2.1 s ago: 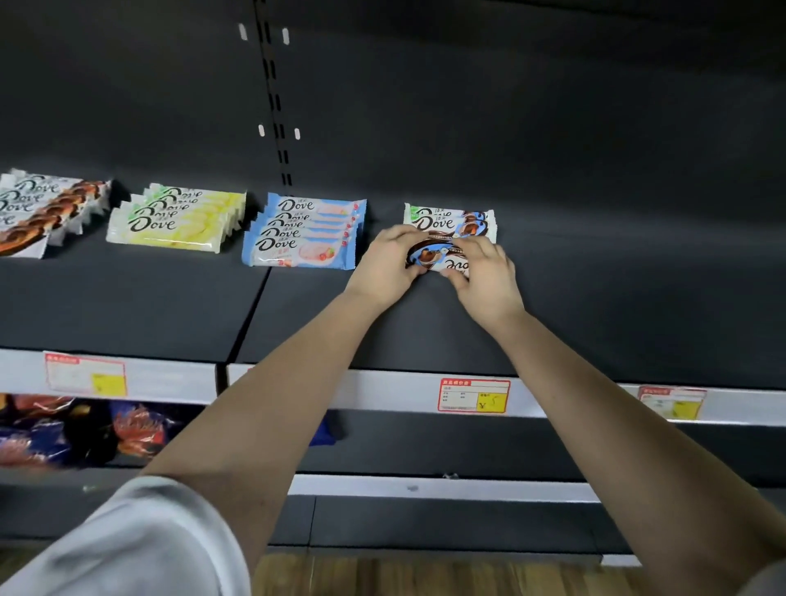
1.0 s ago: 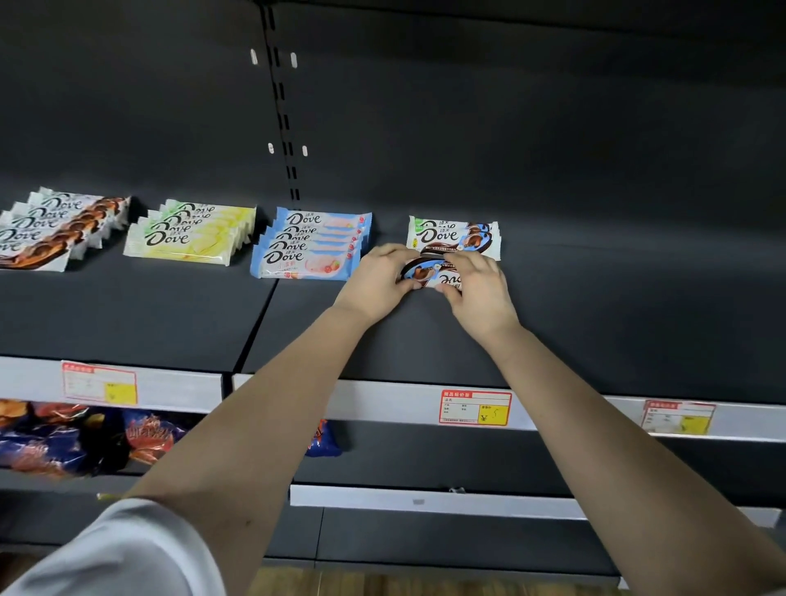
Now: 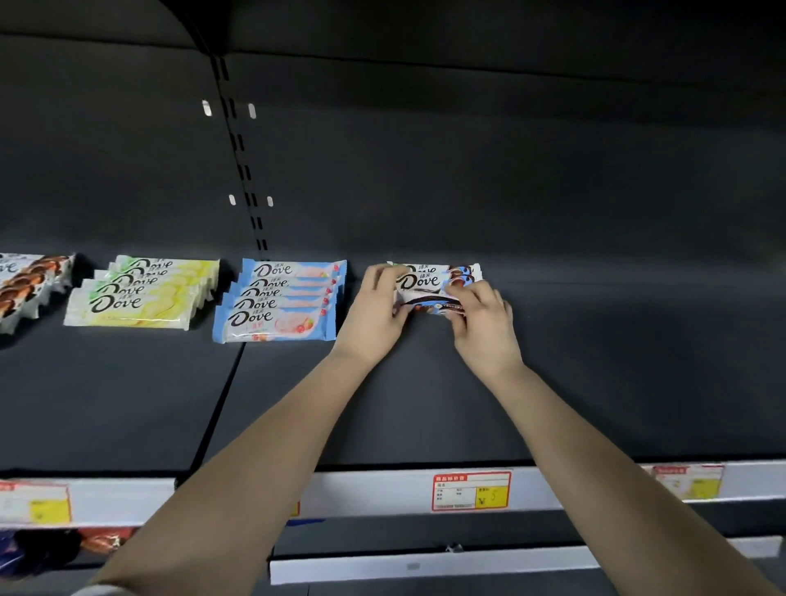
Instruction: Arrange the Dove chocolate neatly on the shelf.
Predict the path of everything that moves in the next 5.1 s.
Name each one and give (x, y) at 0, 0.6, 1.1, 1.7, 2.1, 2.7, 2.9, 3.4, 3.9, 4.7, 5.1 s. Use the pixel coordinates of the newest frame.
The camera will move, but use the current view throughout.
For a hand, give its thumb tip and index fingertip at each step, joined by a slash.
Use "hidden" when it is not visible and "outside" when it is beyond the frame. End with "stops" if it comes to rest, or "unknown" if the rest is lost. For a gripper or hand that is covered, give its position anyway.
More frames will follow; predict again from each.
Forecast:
white and blue Dove chocolate bar: (432, 302) (427, 287) (430, 284) (426, 305) (432, 299) (431, 297) (434, 297) (429, 299) (435, 294) stops
left hand: (410, 303)/(405, 267) (425, 304)/(417, 293) (401, 294)/(410, 268) (398, 295)/(404, 283) (388, 301)/(397, 279) (384, 298)/(390, 295) (387, 296)/(391, 295) (390, 297)/(391, 280) (260, 272)/(268, 246) outside outside
right hand: (452, 313)/(448, 289) (427, 298)/(437, 293) (447, 310)/(435, 268) (442, 314)/(447, 283) (466, 307)/(455, 287) (470, 309)/(460, 300) (471, 314)/(460, 299) (450, 312)/(450, 280) (313, 260)/(318, 228) outside outside

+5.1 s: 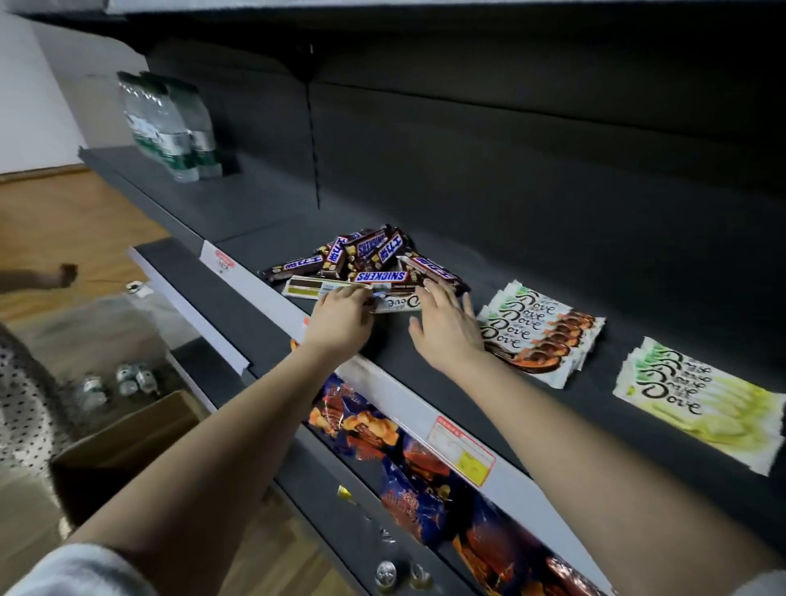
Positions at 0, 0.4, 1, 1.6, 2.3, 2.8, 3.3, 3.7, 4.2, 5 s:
white and blue Dove chocolate bar: (391, 301) (376, 298) (372, 284) (557, 286) outside outside outside outside outside outside
left hand: (365, 309)/(370, 287) (367, 310)/(354, 279) (353, 298)/(357, 260) (544, 272)/(558, 267) outside outside outside outside outside outside
right hand: (413, 313)/(419, 281) (394, 310)/(393, 285) (390, 305)/(389, 267) (571, 316)/(556, 265) outside outside outside outside outside outside

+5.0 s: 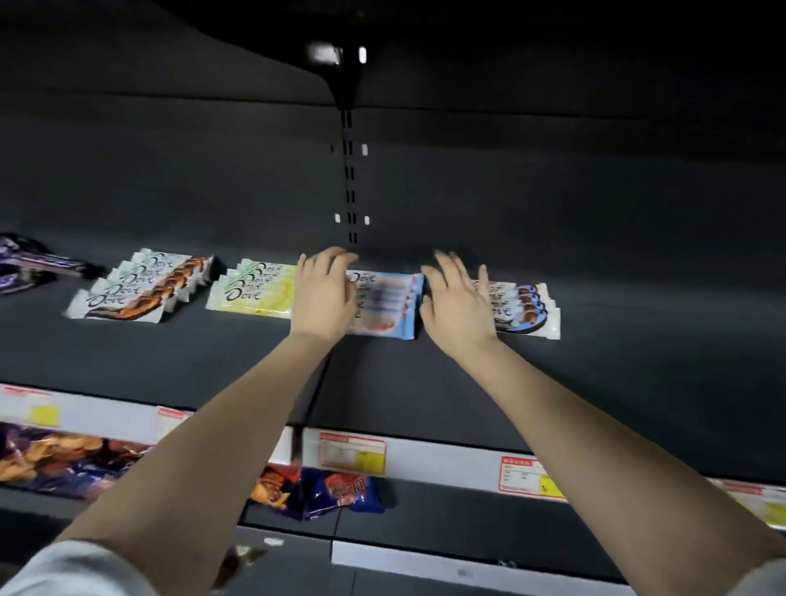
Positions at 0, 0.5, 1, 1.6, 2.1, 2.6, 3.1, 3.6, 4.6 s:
white and blue Dove chocolate bar: outside outside outside outside outside outside (99, 258) (287, 268) (506, 333)
left hand: (341, 284)/(350, 264) (116, 287)/(129, 271) outside outside outside outside (58, 250)/(9, 229) (273, 281)/(274, 248) (489, 340)/(487, 308)
right hand: (430, 296)/(427, 262) (197, 282)/(192, 251) outside outside outside outside (122, 280)/(106, 233) (319, 300)/(306, 256) (533, 349)/(527, 319)

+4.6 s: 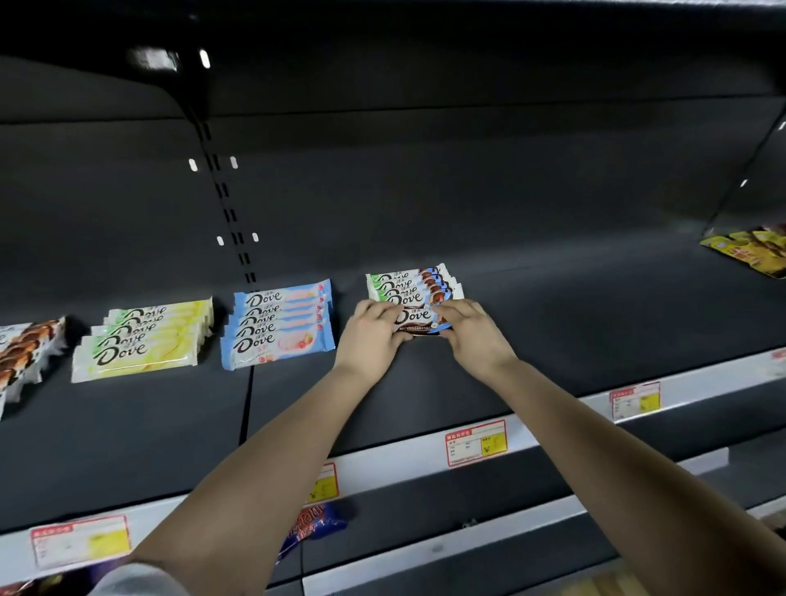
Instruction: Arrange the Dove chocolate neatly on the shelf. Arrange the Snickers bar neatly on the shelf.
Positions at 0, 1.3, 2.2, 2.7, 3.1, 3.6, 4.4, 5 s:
left hand: (407, 328)/(398, 299) (397, 321)/(383, 291) (125, 345)/(107, 304) outside outside outside outside outside
right hand: (447, 326)/(435, 300) (463, 315)/(456, 304) (153, 343)/(159, 317) outside outside outside outside outside

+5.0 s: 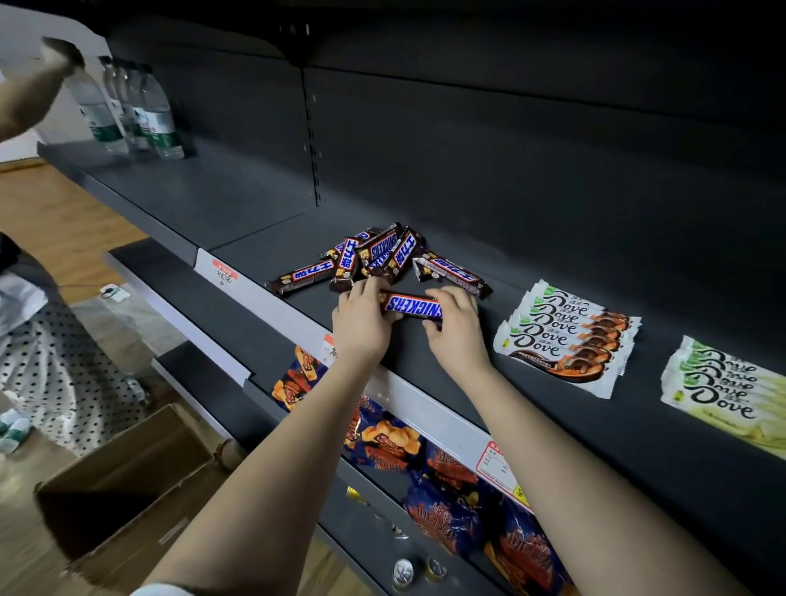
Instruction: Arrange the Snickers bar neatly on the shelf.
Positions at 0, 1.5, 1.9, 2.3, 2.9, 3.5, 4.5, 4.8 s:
Snickers bar: (413, 307) (415, 297) (438, 295) (627, 316) outside hidden hidden outside
left hand: (400, 308)/(388, 287) (410, 315)/(400, 280) (420, 303)/(415, 278) (588, 316)/(588, 293) outside outside outside outside
right hand: (431, 320)/(430, 291) (427, 317)/(437, 292) (453, 315)/(460, 287) (633, 346)/(642, 306) outside outside outside outside

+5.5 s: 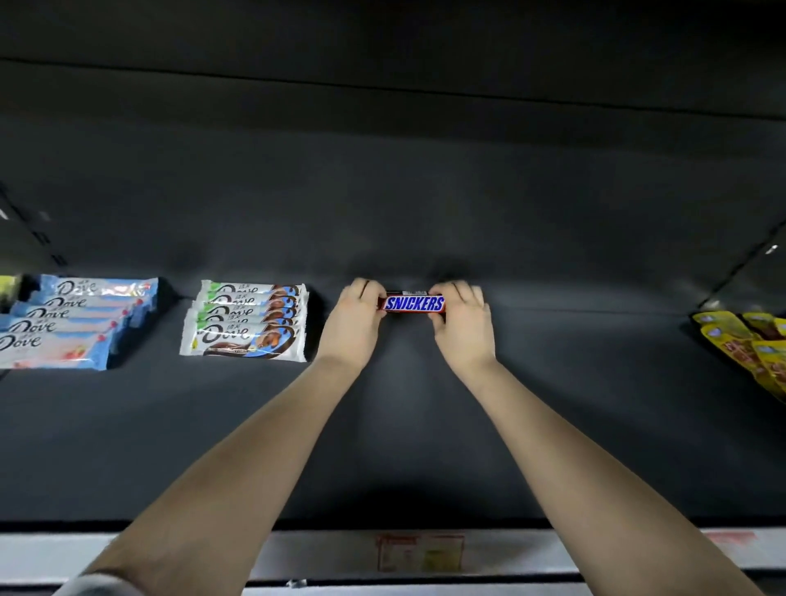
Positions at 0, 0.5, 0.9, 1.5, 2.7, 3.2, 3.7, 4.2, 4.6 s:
Snickers bar: (414, 302) (413, 305) (408, 304) (409, 310) (217, 357) hidden hidden hidden hidden
left hand: (381, 307)/(381, 295) (374, 307)/(379, 289) (361, 308)/(378, 288) (370, 303)/(376, 282) outside outside outside outside outside
right hand: (436, 312)/(432, 293) (434, 310)/(431, 292) (433, 307)/(424, 291) (431, 306)/(428, 288) outside outside outside outside outside

